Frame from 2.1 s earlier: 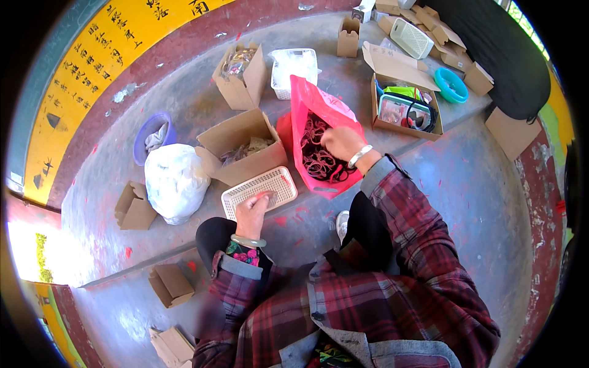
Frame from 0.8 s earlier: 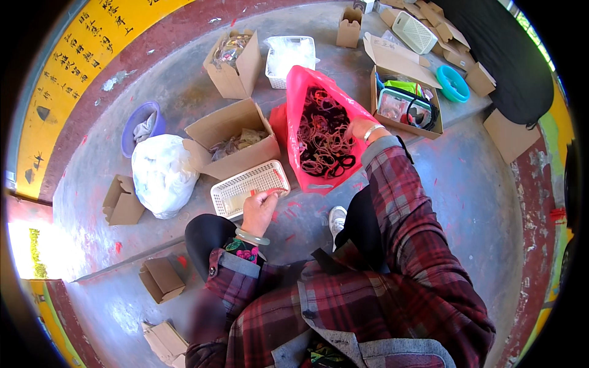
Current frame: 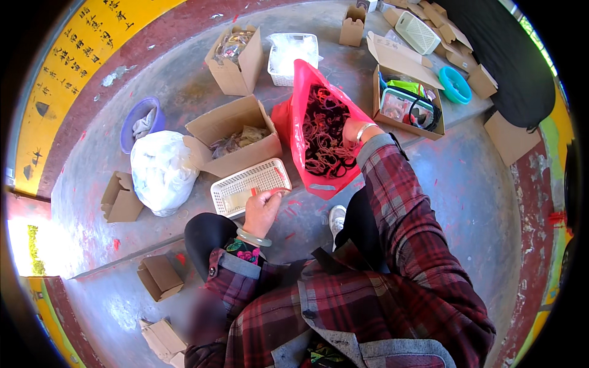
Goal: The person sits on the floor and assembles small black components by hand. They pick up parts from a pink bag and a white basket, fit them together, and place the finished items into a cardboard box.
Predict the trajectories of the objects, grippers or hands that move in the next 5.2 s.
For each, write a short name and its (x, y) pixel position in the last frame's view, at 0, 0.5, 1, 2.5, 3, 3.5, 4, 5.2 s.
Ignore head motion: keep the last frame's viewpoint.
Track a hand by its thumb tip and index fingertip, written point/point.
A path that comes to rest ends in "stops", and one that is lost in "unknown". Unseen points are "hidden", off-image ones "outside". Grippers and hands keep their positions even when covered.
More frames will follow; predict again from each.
brown hair ties with blue bead: hidden hidden hidden (330, 114) (318, 126) (315, 155) (286, 175) (285, 182)
right hand: (349, 144)/(349, 138) (341, 114)/(336, 107) (334, 116)/(333, 112) (343, 113)/(331, 94) (331, 116)/(323, 113) (308, 139)/(298, 138) (286, 177)/(280, 170) (286, 186)/(281, 181)

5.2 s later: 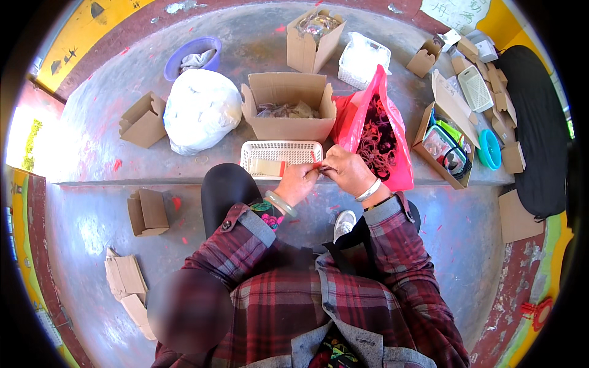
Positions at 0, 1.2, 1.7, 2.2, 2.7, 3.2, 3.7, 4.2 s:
brown hair ties with blue bead: (325, 167) (325, 172) (329, 159) (310, 160) (306, 172) (312, 168) (307, 163) (311, 167)
small clear plastic packet: hidden hidden (300, 153) (288, 142) (299, 153) (305, 151) stops
left hand: (315, 171)/(319, 167) (327, 176)/(332, 170) (303, 152)/(305, 152) (293, 141)/(305, 131) (301, 148)/(312, 145) (306, 151)/(317, 151) (297, 147)/(311, 147) (303, 151)/(316, 151)
right hand: (326, 170)/(325, 164) (330, 185)/(324, 178) (331, 163)/(327, 154) (318, 163)/(313, 156) (326, 190)/(305, 172) (326, 189)/(311, 166) (320, 183)/(322, 175) (321, 182)/(325, 185)

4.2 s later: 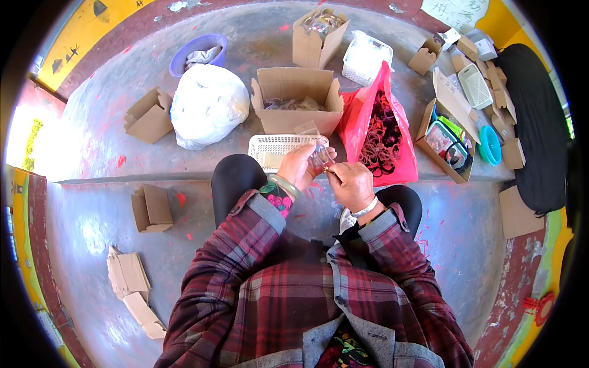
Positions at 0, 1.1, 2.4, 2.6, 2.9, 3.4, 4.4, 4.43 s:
right hand: (331, 172)/(335, 174) (328, 179)/(334, 175) (333, 167)/(335, 165) (330, 172)/(333, 166) (327, 172)/(329, 161) (320, 178)/(324, 154) (312, 183)/(313, 156) (312, 183)/(314, 155)

